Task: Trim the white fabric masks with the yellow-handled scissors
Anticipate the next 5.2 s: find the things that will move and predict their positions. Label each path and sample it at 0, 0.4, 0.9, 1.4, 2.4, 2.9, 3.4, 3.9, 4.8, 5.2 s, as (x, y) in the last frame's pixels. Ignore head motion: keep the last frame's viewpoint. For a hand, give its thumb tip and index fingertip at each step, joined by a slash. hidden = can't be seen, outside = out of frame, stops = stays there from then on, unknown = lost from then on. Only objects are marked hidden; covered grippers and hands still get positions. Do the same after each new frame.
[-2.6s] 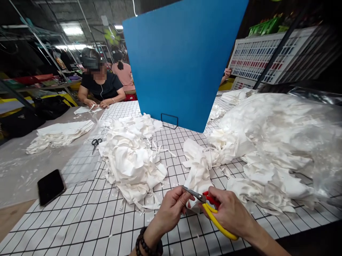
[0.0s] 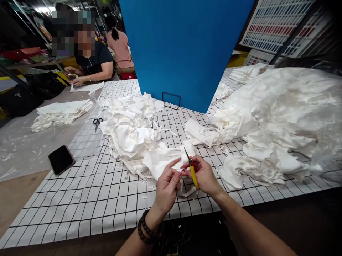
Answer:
yellow-and-red-handled scissors: (192, 169) (201, 178) (198, 178) (199, 180) (217, 149) (214, 139) (222, 152) (209, 156) (191, 155) (208, 169)
white fabric mask: (167, 159) (168, 158) (169, 158) (169, 158) (148, 137) (149, 141) stops
white fabric mask: (199, 132) (199, 132) (199, 132) (199, 132) (199, 132) (196, 130) (199, 135) (184, 145) (183, 145) (189, 146)
left hand: (180, 171)/(184, 175) (182, 170)/(186, 173) (184, 173)/(187, 178) (183, 173)/(186, 180) (126, 107)/(130, 111) (198, 141)/(205, 151) (203, 146)/(202, 151) (187, 154)/(183, 159) unknown
right hand: (182, 171)/(189, 165) (199, 183)/(203, 173) (197, 181)/(200, 175) (195, 181)/(204, 179) (212, 152)/(218, 151) (202, 143)/(209, 143) (209, 157)/(215, 156) (198, 157)/(203, 151) (181, 161)/(189, 156) (203, 175)/(208, 167)

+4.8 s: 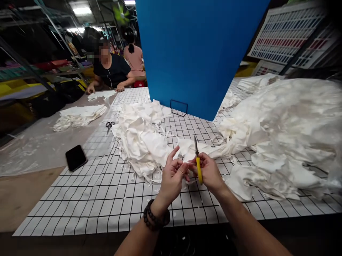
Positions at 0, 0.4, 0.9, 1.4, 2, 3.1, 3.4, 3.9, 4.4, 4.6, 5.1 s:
yellow-and-red-handled scissors: (198, 161) (215, 176) (212, 177) (213, 180) (213, 180) (207, 198) (226, 183) (209, 172) (216, 184) (210, 184) (209, 184)
white fabric mask: (190, 150) (196, 151) (196, 152) (196, 153) (195, 152) (182, 158) (182, 159) (180, 159) stops
right hand: (187, 166)/(195, 162) (210, 182)/(215, 173) (208, 183)/(217, 176) (209, 182)/(217, 180) (209, 181)/(218, 180) (215, 193)/(211, 191) (213, 179)/(218, 176) (198, 172)/(204, 167) (209, 190)/(215, 180) (207, 191)/(213, 181) (207, 188)/(214, 183)

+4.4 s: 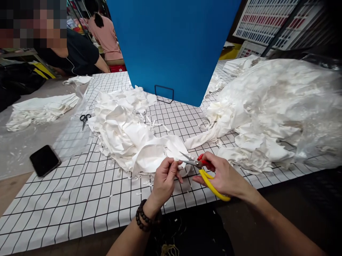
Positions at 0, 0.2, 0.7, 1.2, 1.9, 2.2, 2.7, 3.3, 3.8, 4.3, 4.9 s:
yellow-and-red-handled scissors: (202, 169) (197, 171) (196, 170) (197, 171) (215, 157) (218, 140) (204, 156) (197, 135) (238, 120) (248, 141) (220, 181)
white fabric mask: (162, 150) (162, 150) (163, 149) (162, 149) (171, 146) (127, 126) (137, 133) stops
white fabric mask: (203, 138) (203, 138) (203, 138) (203, 138) (203, 138) (203, 138) (211, 136) (170, 156) (174, 150) (182, 135) (186, 145)
left hand: (176, 163)/(180, 165) (178, 165)/(182, 166) (179, 165)/(183, 168) (179, 165)/(183, 168) (170, 154)/(172, 157) (114, 98)/(111, 101) (196, 157)/(199, 153) (154, 160)/(157, 160) (153, 149)/(150, 152) (184, 110)/(182, 111) (203, 157)/(205, 160)
right hand: (196, 176)/(201, 166) (194, 177)/(199, 167) (194, 175)/(200, 169) (194, 174)/(202, 170) (206, 161)/(213, 162) (218, 143)/(219, 139) (203, 158)/(203, 152) (195, 139)/(198, 135) (220, 123)/(229, 121) (229, 149)/(236, 149) (212, 179)/(219, 178)

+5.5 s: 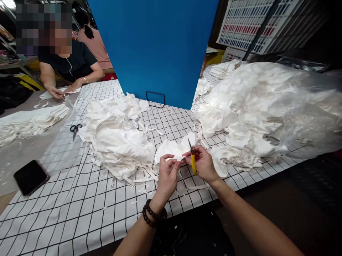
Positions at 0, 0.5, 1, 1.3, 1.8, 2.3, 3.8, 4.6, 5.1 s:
yellow-and-red-handled scissors: (193, 157) (203, 166) (200, 167) (200, 168) (203, 168) (184, 161) (188, 126) (202, 161) (196, 172)
left hand: (180, 161)/(182, 163) (184, 159)/(187, 162) (187, 163)/(190, 166) (186, 163)/(189, 168) (186, 162)/(190, 166) (162, 168)/(157, 160) (173, 183)/(175, 186) (178, 162)/(182, 166) (180, 168)/(184, 172)
right hand: (184, 158)/(190, 153) (202, 171)/(206, 163) (197, 169)/(201, 165) (197, 169)/(204, 168) (196, 170)/(207, 170) (179, 169)/(187, 162) (184, 130)/(187, 123) (190, 166)/(196, 160) (196, 177)/(200, 169)

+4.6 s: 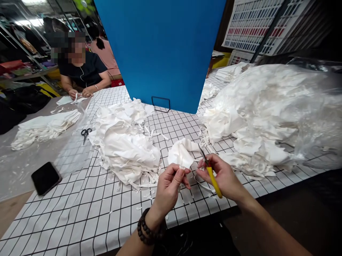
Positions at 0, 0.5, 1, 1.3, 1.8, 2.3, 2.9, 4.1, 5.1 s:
yellow-and-red-handled scissors: (208, 169) (202, 180) (202, 182) (201, 182) (210, 176) (210, 138) (182, 191) (187, 150) (207, 148)
white fabric mask: (182, 154) (182, 154) (182, 153) (182, 154) (181, 155) (122, 142) (132, 148) stops
white fabric mask: hidden hidden hidden hidden hidden hidden (219, 128) (183, 161) (199, 152)
left hand: (183, 169)/(188, 173) (186, 175)/(190, 180) (185, 176)/(190, 182) (185, 175)/(189, 182) (182, 172)/(185, 177) (113, 105)/(113, 109) (204, 146)/(210, 155) (178, 164)/(180, 168) (194, 157)/(199, 161)
right hand: (196, 174)/(202, 167) (202, 186)/(206, 177) (198, 187)/(206, 181) (199, 186)/(209, 181) (202, 184)/(214, 180) (211, 143)/(215, 141) (191, 195)/(189, 187) (186, 155)/(187, 150) (205, 151)/(208, 144)

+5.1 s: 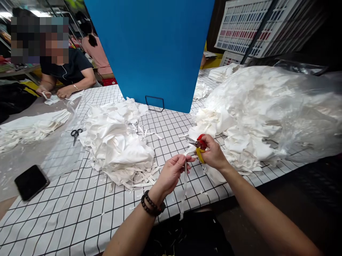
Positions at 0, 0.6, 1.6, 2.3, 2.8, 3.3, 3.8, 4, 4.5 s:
yellow-and-red-handled scissors: (199, 146) (192, 151) (208, 174) (204, 177) (204, 177) (216, 145) (173, 153) (201, 134) (229, 147)
white fabric mask: (191, 150) (172, 157) (187, 148) (187, 148) (186, 149) (185, 152) (191, 174) (188, 153) (192, 172)
left hand: (185, 155)/(190, 159) (164, 164)/(170, 167) (186, 165)/(189, 170) (188, 169)/(191, 175) (187, 169)/(191, 176) (177, 172)/(182, 180) (204, 205)/(207, 216) (190, 190)/(195, 200) (156, 163)/(157, 168)
right hand: (196, 149)/(199, 143) (180, 159)/(185, 149) (204, 183)/(210, 173) (202, 181)/(209, 175) (201, 180)/(210, 177) (207, 148)/(212, 145) (174, 158)/(177, 152) (192, 135)/(194, 131) (222, 149)/(224, 145)

